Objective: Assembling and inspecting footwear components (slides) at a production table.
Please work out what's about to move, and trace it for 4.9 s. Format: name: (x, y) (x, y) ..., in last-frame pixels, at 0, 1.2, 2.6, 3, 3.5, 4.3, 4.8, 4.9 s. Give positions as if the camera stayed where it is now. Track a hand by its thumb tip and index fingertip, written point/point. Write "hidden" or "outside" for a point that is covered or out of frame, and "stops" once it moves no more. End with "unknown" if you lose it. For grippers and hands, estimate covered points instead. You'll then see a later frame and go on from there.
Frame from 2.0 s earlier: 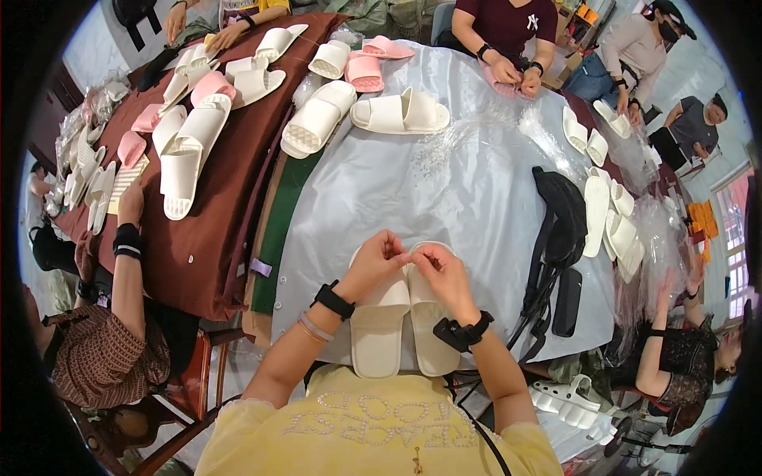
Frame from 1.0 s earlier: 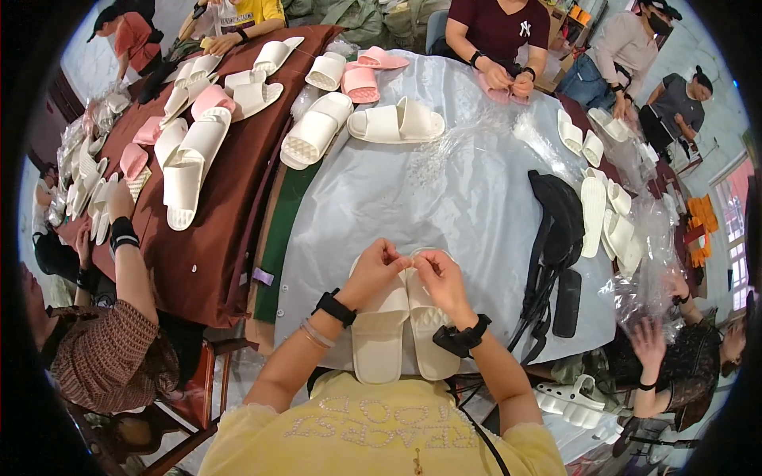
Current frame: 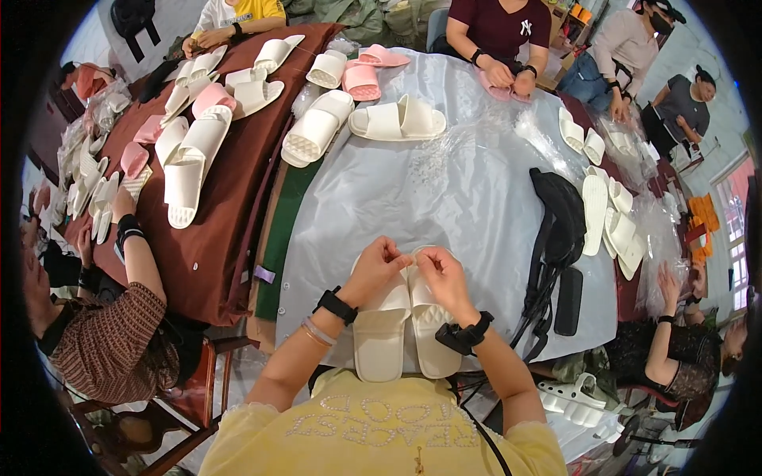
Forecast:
left hand: (405, 259)/(393, 256) (406, 260)/(393, 257) (394, 258)/(380, 254) (395, 257)/(380, 254) (393, 259)/(380, 255) (406, 260)/(404, 263) (413, 257)/(411, 261) (412, 258)/(411, 261)

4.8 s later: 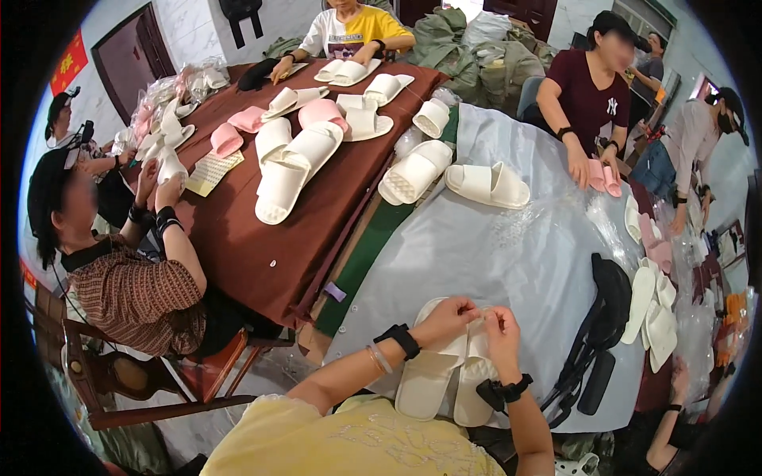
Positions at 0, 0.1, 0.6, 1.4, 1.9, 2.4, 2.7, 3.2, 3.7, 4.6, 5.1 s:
pair of dusty pink slides: (655, 242) (655, 242) (655, 242) (655, 242) (655, 242) (655, 242) (655, 242) (655, 242) (649, 239) (673, 311) (612, 349)
thin clear plastic tie: (482, 313) (481, 313) (478, 312) (471, 310) (472, 312) (473, 310) (474, 300) hidden hidden hidden hidden
left hand: (477, 313)/(474, 316) (477, 313)/(473, 316) (467, 312)/(462, 315) (470, 311)/(464, 315) (469, 312)/(464, 315) (468, 312)/(464, 316) (464, 301)/(461, 306) (453, 290)/(449, 291) (452, 293)/(448, 299) (469, 282)/(465, 275) (535, 345)/(534, 326)
right hand: (488, 314)/(487, 313) (488, 314)/(487, 314) (480, 312)/(480, 309) (477, 313)/(478, 309) (478, 312)/(478, 309) (480, 313)/(479, 311) (512, 307)/(513, 297) (664, 252)/(666, 260) (656, 252)/(654, 253) (678, 336)/(668, 312) (609, 340)/(589, 322)

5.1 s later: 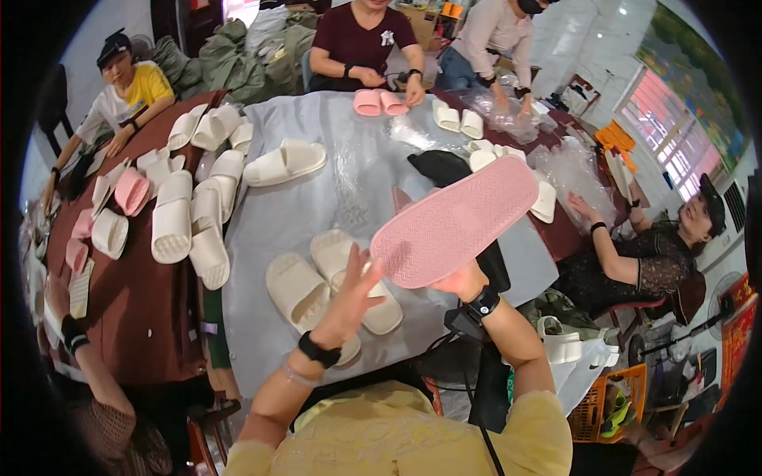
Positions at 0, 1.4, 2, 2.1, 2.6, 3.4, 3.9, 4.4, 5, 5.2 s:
pair of dusty pink slides: (452, 223) (362, 284) (348, 286) (349, 273) (349, 256) (301, 295) (337, 285) (323, 287) (347, 260) (352, 256)
left hand: (370, 263)/(372, 251) (340, 299)/(328, 276) (324, 296)/(320, 283) (320, 296)/(314, 284) (307, 293)/(297, 275) (329, 317)/(322, 295) (330, 319)/(331, 298) (281, 274)/(315, 251) (299, 276)/(327, 257) (267, 276)/(312, 255)
right hand: (450, 218)/(416, 216) (402, 292)/(412, 273) (379, 290)/(381, 273) (387, 274)/(390, 261) (403, 244)/(402, 235) (346, 328)/(335, 302) (357, 302)/(388, 242) (389, 287)/(379, 266) (363, 277)/(359, 258) (365, 267)/(360, 249)

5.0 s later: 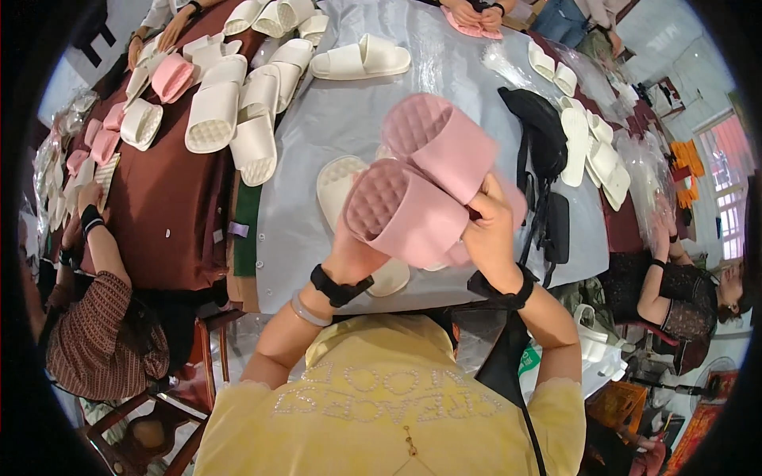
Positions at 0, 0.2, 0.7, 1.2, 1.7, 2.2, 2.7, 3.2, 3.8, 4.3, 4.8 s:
pair of white slides: (345, 196) (345, 196) (345, 196) (345, 196) (345, 196) (345, 196) (391, 212) (384, 209) (445, 187) (449, 179) (629, 157)
pair of dusty pink slides: (429, 184) (434, 182) (377, 219) (247, 443) (369, 418) (310, 428) hidden hidden hidden hidden hidden
left hand: (365, 190)/(400, 174) (324, 183)/(385, 168) (340, 259)/(330, 230) (277, 466)/(268, 457) (392, 437)/(392, 432) (231, 321)/(215, 295) (360, 222)/(326, 191) (328, 262)/(302, 243) (481, 299)/(477, 231) (424, 301)/(425, 255) (326, 240)/(303, 214)
right hand: (440, 208)/(442, 186) (445, 198)/(446, 176) (404, 253)/(391, 247) (418, 203)/(404, 203) (399, 181)/(387, 184) (447, 182)/(439, 175) (435, 208)/(437, 197) (392, 206)/(407, 212) (435, 207)/(432, 192) (430, 185)/(427, 181) (402, 230)/(410, 229)

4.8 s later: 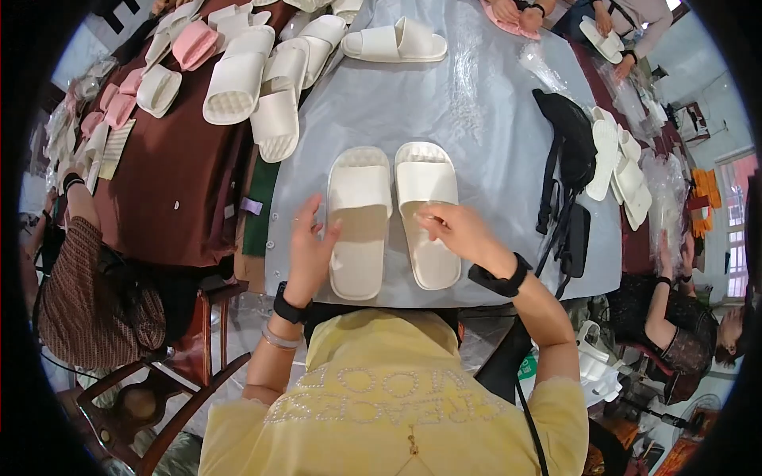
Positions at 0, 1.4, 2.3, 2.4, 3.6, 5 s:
white slide with size sticker: (233, 89) (237, 74) (413, 205) (420, 202) (373, 205) (383, 206)
white slide with size sticker: (250, 46) (250, 42) (559, 193) (556, 201) (431, 230) (439, 232)
left hand: (339, 227)/(318, 197) (263, 96)/(217, 64) (354, 203)/(390, 164) (356, 193)/(395, 161) (415, 273)/(391, 222) (426, 266)/(425, 240)
right hand: (421, 225)/(428, 224) (636, 176)/(631, 174) (627, 167)/(616, 158) (626, 169)/(615, 160) (457, 184)/(452, 154) (624, 6)/(616, 4)

